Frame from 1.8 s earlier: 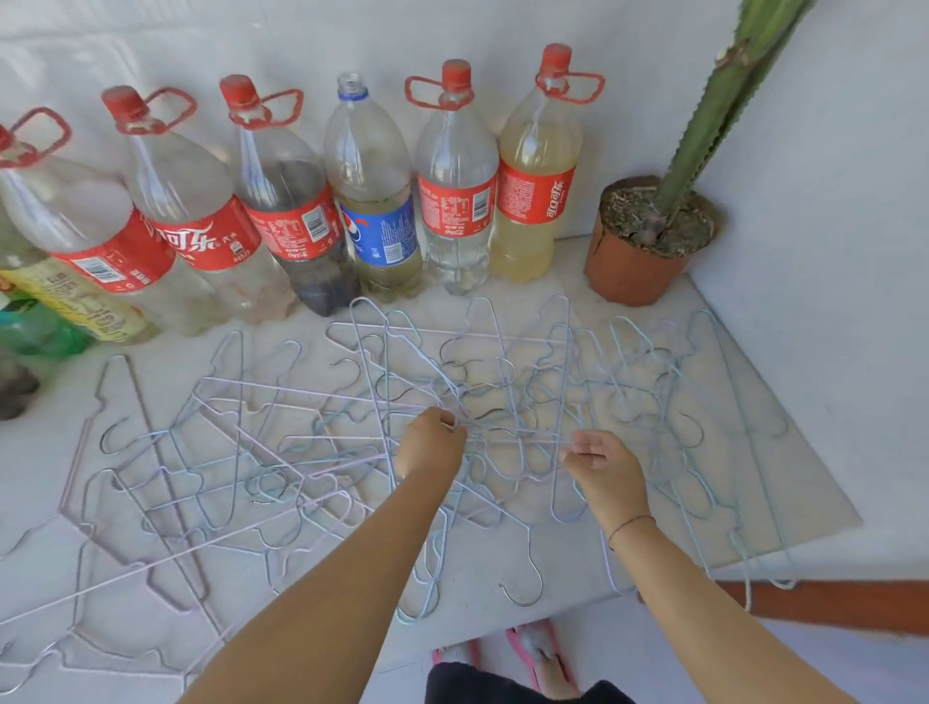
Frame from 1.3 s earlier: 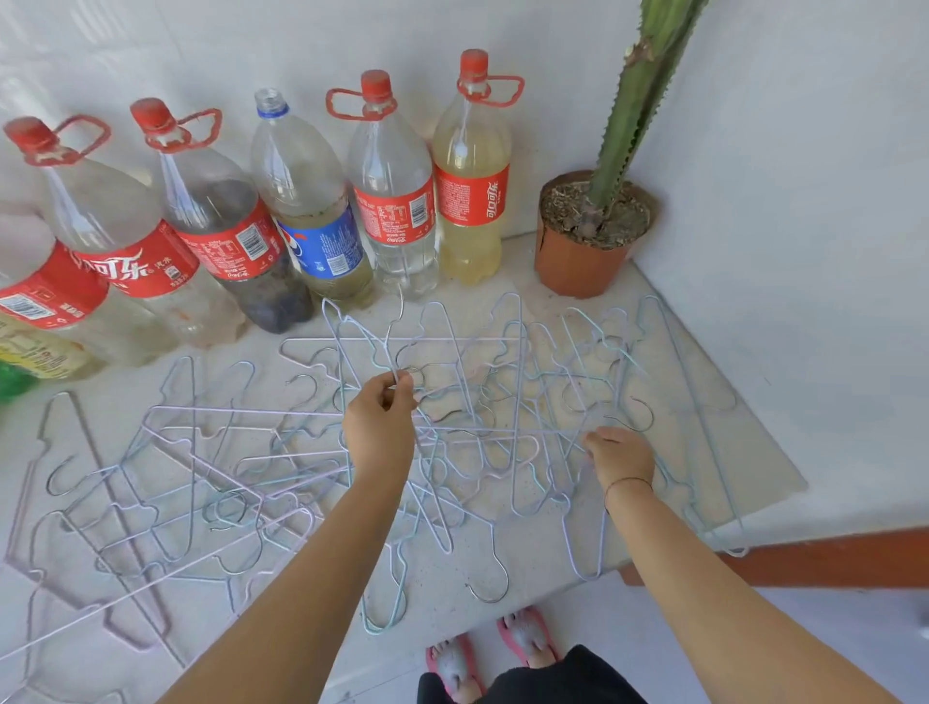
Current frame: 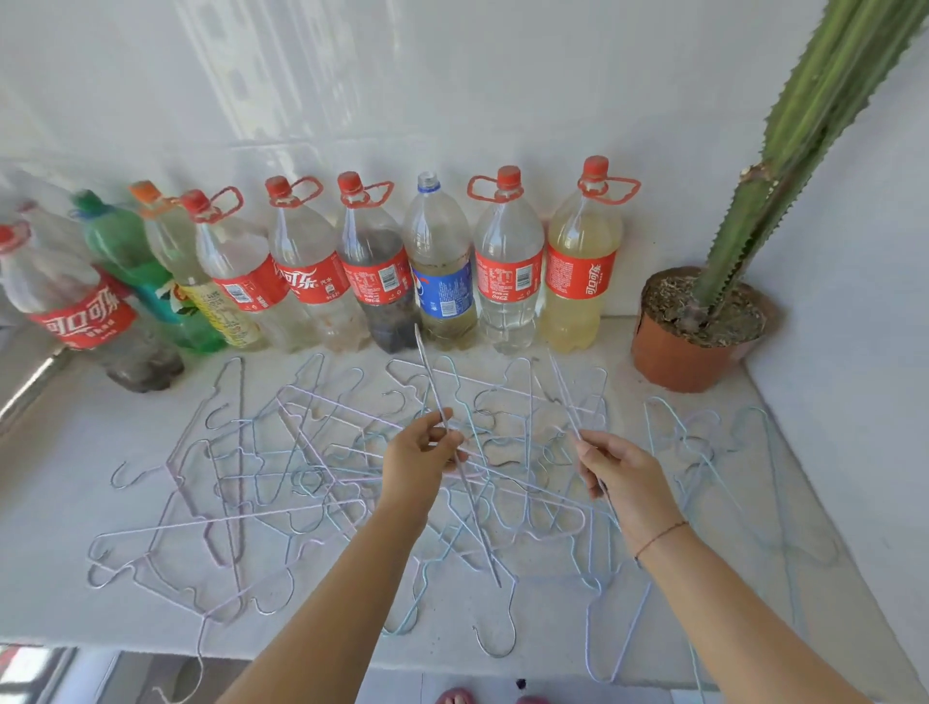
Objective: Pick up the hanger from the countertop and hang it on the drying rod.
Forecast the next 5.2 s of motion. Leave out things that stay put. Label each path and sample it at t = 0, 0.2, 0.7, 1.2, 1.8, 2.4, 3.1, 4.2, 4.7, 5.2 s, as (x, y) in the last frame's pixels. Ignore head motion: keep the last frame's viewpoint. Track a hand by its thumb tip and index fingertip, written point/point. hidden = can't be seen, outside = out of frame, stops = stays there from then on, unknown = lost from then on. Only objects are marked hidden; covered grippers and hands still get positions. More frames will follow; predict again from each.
pale lavender wire hanger: (454, 453) (418, 461) outside hidden hidden hidden hidden hidden hidden hidden
pale wire hanger: (589, 453) (519, 460) outside hidden hidden hidden hidden hidden hidden hidden
left hand: (454, 436)/(451, 411) (401, 443)/(400, 419) outside unknown
right hand: (578, 444)/(568, 435) (513, 430)/(498, 424) outside unknown

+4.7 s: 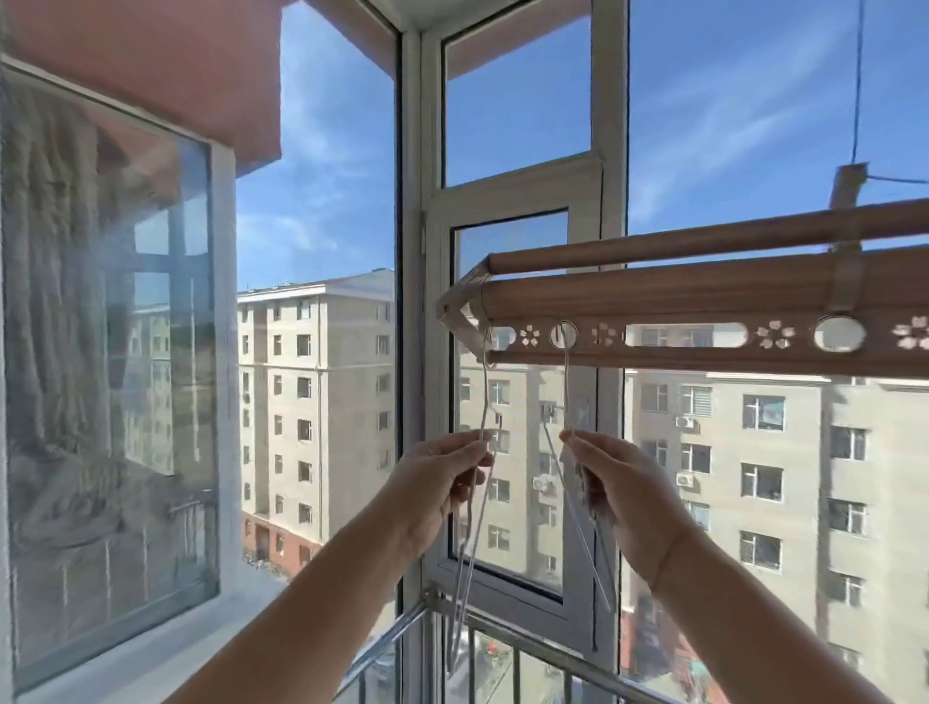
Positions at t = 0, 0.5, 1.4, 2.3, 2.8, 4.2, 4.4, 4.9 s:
pale lavender wire hanger: (472, 523) (485, 525) (457, 506) hidden hidden hidden hidden hidden
left hand: (483, 452)/(495, 442) (495, 459)/(506, 454) (492, 666)/(500, 653) unknown
right hand: (570, 442)/(555, 434) (577, 462)/(565, 455) (650, 608)/(649, 596) unknown

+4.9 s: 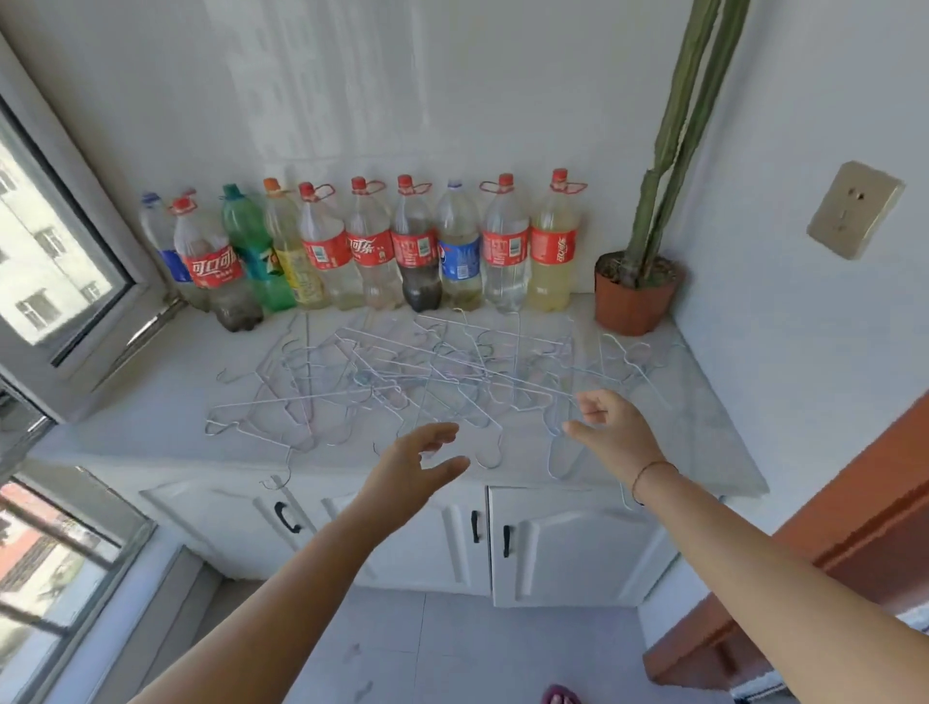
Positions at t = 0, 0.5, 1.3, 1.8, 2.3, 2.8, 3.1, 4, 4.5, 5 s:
white-lilac wire hanger: (457, 375) (457, 375) (457, 375) (536, 393) (537, 373) (480, 301) (430, 327) outside hidden hidden
pale wire hanger: hidden hidden hidden (457, 380) (451, 376) (399, 369) (358, 437) hidden hidden hidden
left hand: (467, 458)/(460, 427) (440, 405)/(432, 393) (440, 384)/(435, 380) (474, 395)/(471, 390) (461, 377)/(463, 378) (407, 363)/(414, 361) (336, 413)/(344, 409) unknown
right hand: (564, 423)/(572, 400) (517, 407)/(516, 399) (508, 371)/(508, 372) (529, 346)/(528, 347) (525, 316)/(520, 314) (482, 244)/(475, 242) (405, 281)/(400, 281) unknown

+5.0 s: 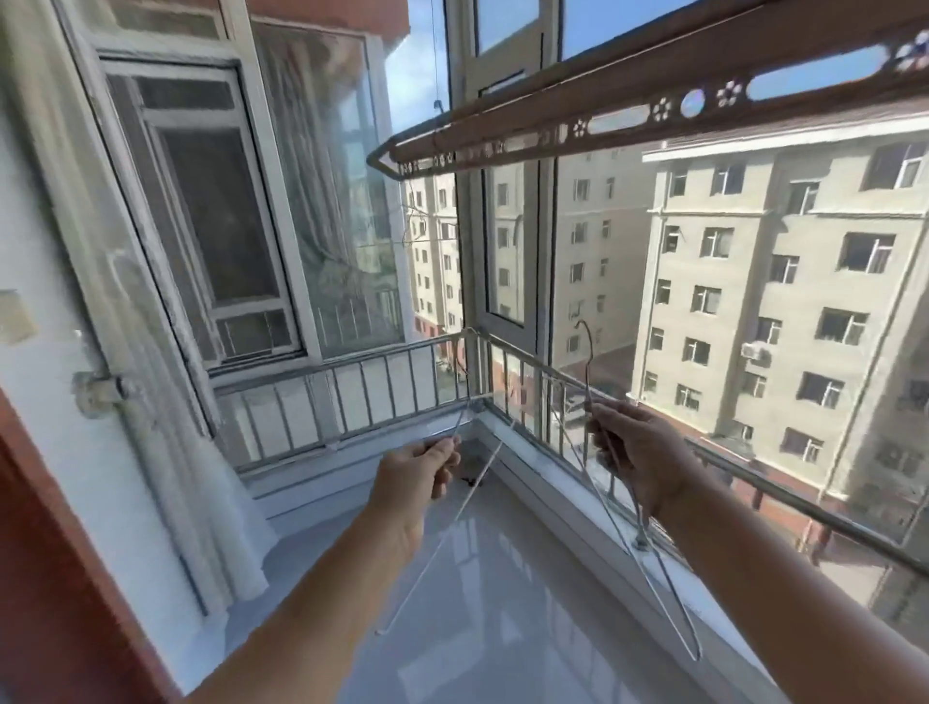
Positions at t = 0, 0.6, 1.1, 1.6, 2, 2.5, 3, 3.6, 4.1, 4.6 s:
white-lilac wire hanger: (621, 508) (457, 365) (457, 295) (449, 252) (436, 238) (447, 242) (433, 246) (433, 239) hidden hidden
pale wire hanger: (447, 486) (358, 345) (391, 276) (400, 239) (403, 229) (415, 234) (406, 233) (410, 231) hidden hidden
left hand: (448, 447)/(461, 443) (372, 323)/(380, 320) (398, 258)/(404, 258) (407, 220)/(411, 219) (410, 212)/(414, 213) (421, 217)/(427, 219) (405, 221)/(417, 224) (400, 277)/(405, 279) (503, 377)/(513, 377) (691, 551)/(721, 561)
right hand: (589, 413)/(580, 409) (447, 308)/(445, 307) (449, 248)/(446, 246) (443, 212)/(439, 210) (435, 199)/(430, 197) (450, 208)/(444, 205) (438, 209)/(436, 212) (456, 289)/(460, 289) (530, 388)/(548, 384) (803, 599)/(861, 621)

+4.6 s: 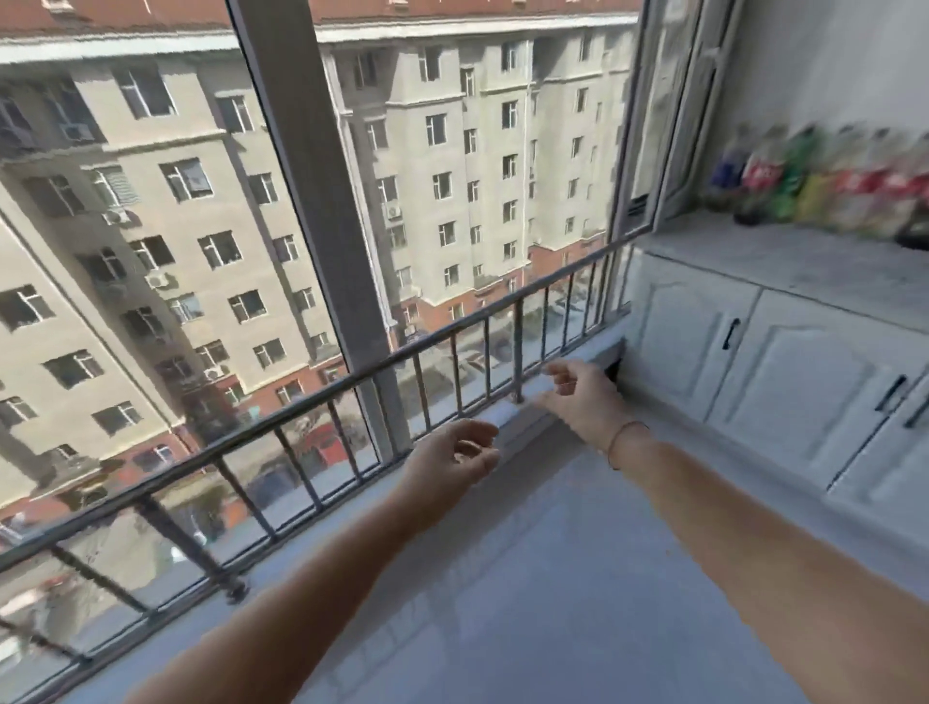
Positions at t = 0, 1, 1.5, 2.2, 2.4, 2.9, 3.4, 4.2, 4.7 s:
left hand: (497, 452)/(499, 434) (920, 332)/(917, 317) outside outside outside outside outside outside outside
right hand: (531, 392)/(540, 371) outside outside outside outside outside outside outside outside

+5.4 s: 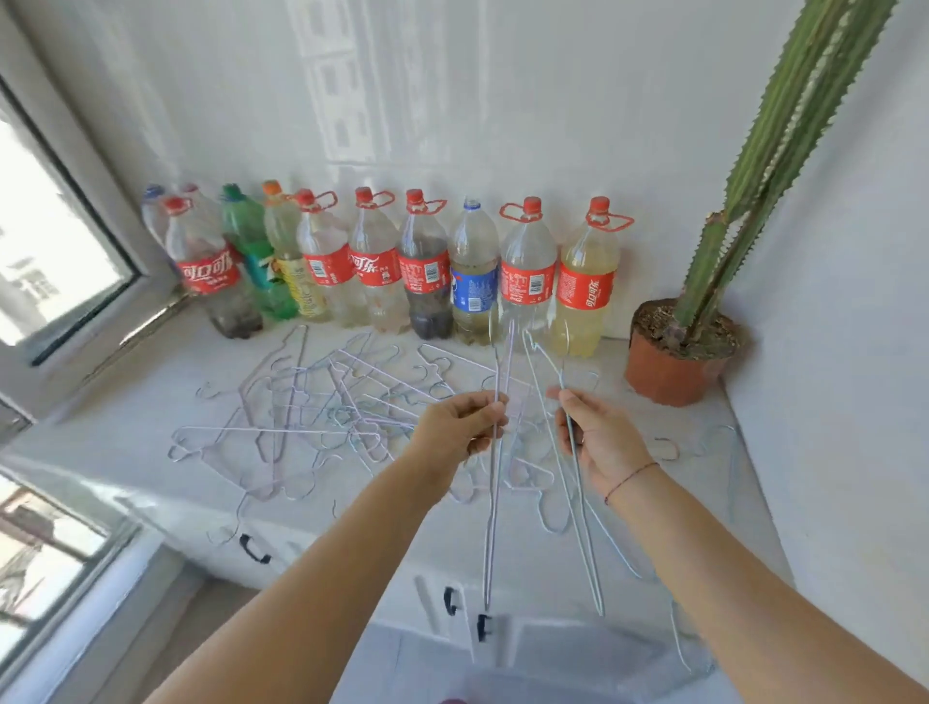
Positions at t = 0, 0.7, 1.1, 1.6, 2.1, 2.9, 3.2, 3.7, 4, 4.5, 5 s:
light blue wire hanger: (566, 457) outside hidden hidden hidden hidden hidden hidden hidden hidden hidden
left hand: (501, 408)/(509, 402) outside unknown
right hand: (561, 393)/(543, 392) outside unknown

